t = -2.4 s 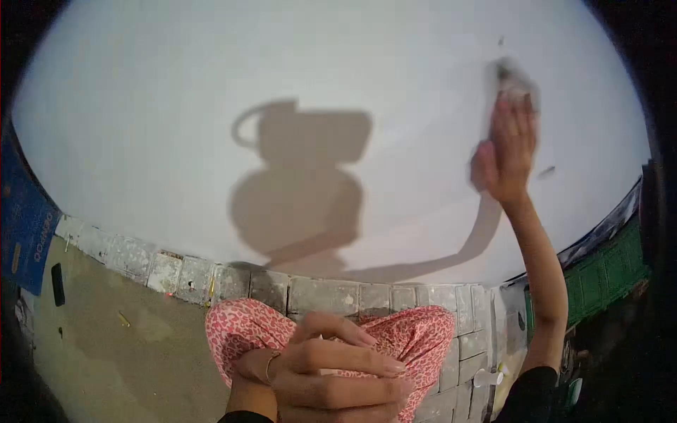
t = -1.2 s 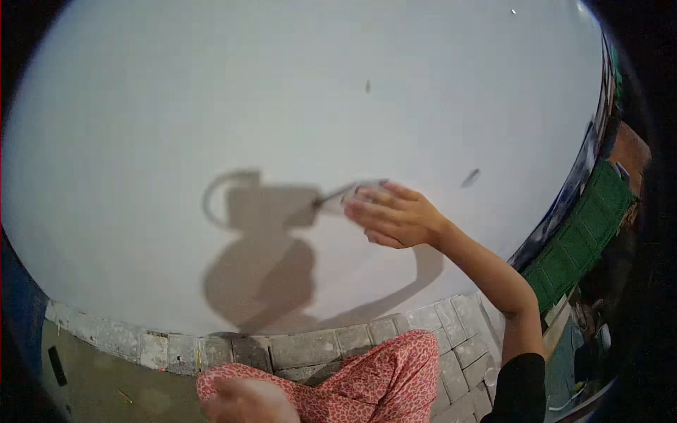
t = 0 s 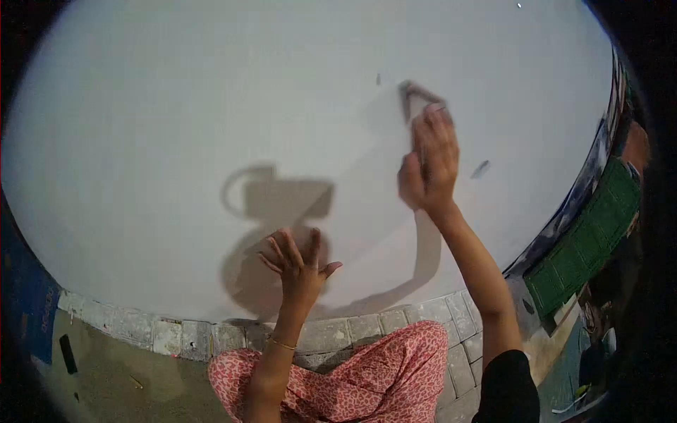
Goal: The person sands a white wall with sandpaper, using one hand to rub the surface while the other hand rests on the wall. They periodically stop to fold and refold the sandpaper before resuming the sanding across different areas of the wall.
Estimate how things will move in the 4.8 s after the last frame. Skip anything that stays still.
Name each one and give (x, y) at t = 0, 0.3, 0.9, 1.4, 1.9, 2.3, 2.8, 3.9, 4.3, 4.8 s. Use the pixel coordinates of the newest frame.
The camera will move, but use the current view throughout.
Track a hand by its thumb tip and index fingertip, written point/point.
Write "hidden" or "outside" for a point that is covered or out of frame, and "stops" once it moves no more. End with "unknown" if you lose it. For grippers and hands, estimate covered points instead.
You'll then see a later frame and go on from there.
folded brown sandpaper: (423, 105) (326, 185) (330, 178) (372, 180) (420, 150) (455, 129) (448, 172) (473, 130) (468, 113) (474, 115)
right hand: (414, 153)/(421, 119) (354, 212)/(331, 190) (361, 206)/(341, 187) (390, 214)/(373, 193) (431, 180)/(425, 156) (441, 170)/(449, 140) (449, 205)/(451, 177) (455, 176)/(467, 146) (447, 165)/(461, 130) (443, 165)/(456, 132)

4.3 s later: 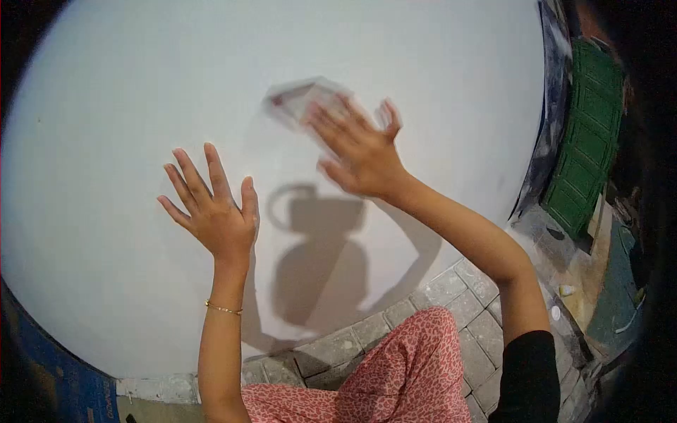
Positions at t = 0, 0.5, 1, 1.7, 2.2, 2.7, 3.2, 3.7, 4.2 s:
folded brown sandpaper: (307, 103) (316, 98) (302, 114) (305, 111) (305, 114) (305, 114) (303, 109) (302, 121) (301, 111)
right hand: (316, 171)/(303, 129) (308, 175)/(303, 133) (287, 184)/(299, 136) (291, 182)/(303, 129) (289, 181)/(300, 128) (291, 185)/(305, 132) (287, 177)/(303, 125) (287, 185)/(301, 133) (283, 184)/(301, 128)

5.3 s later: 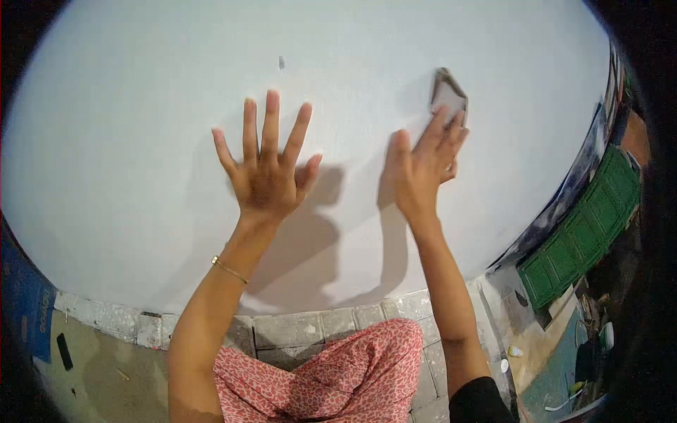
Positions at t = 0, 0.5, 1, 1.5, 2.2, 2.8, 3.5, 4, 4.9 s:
folded brown sandpaper: (449, 97) (396, 29) (481, 31) (352, 166) (254, 229) (182, 216) (187, 202) (190, 200) (144, 179)
left hand: (318, 151)/(307, 108) (276, 258)/(263, 238) (273, 243)/(222, 227) (284, 254)/(227, 217) (297, 263)/(275, 226) (233, 230)/(197, 208) (243, 220)/(204, 195) (244, 219)/(214, 193) (202, 179)/(164, 157)
right hand: (390, 136)/(433, 106) (353, 90)/(390, 44) (457, 60)/(480, 37) (370, 196)/(360, 168) (302, 262)/(293, 247) (335, 304)/(323, 303) (329, 310)/(323, 316) (329, 308)/(322, 310) (320, 312)/(315, 315)

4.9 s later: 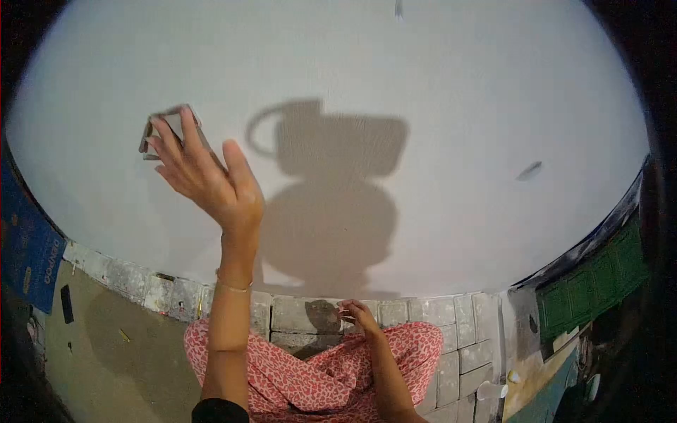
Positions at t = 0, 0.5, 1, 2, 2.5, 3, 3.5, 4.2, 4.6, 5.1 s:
folded brown sandpaper: (170, 132) (287, 51) (431, 64) (483, 47) outside (455, 63) (313, 12) (300, 143) (256, 191) (167, 191)
left hand: (252, 141)/(203, 107) (382, 99)/(349, 40) (435, 145)/(463, 104) (475, 107)/(501, 78) unknown

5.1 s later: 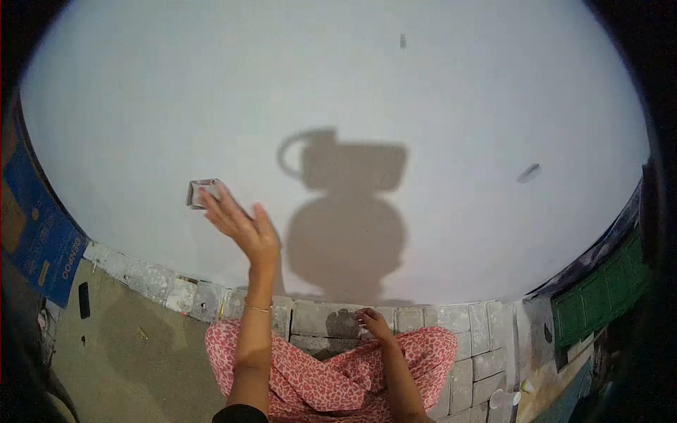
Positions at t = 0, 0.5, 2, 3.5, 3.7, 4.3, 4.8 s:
folded brown sandpaper: (204, 194) (294, 192) (292, 188) (288, 198) (210, 194) (271, 196) (403, 162)
left hand: (263, 203)/(222, 185) (340, 228)/(326, 197) (336, 223)/(326, 192) (331, 227)/(322, 199) (265, 208)/(233, 183) (318, 225)/(306, 196) (413, 217)/(427, 189)

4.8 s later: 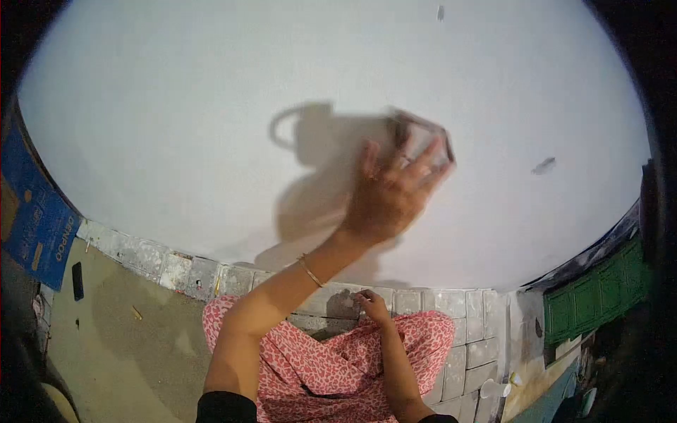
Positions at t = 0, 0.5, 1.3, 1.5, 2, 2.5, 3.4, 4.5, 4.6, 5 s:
folded brown sandpaper: (422, 139) (190, 140) (337, 188) (349, 195) (367, 216) (365, 214) (450, 233) (369, 141) (431, 79) (515, 76)
left hand: (429, 195)/(444, 168) (249, 151)/(217, 125) (324, 195)/(307, 165) (335, 198)/(324, 166) (354, 213)/(355, 182) (345, 210)/(347, 185) (376, 241)/(374, 209) (355, 220)/(331, 168) stops
right hand: (357, 296)/(357, 295) (358, 295)/(357, 295) (358, 296)/(358, 295) (359, 296)/(357, 295) (358, 296)/(358, 294) (358, 296)/(357, 295) (466, 239)/(464, 238) (391, 172)/(364, 143) (426, 123)/(409, 87) (489, 112)/(504, 75)

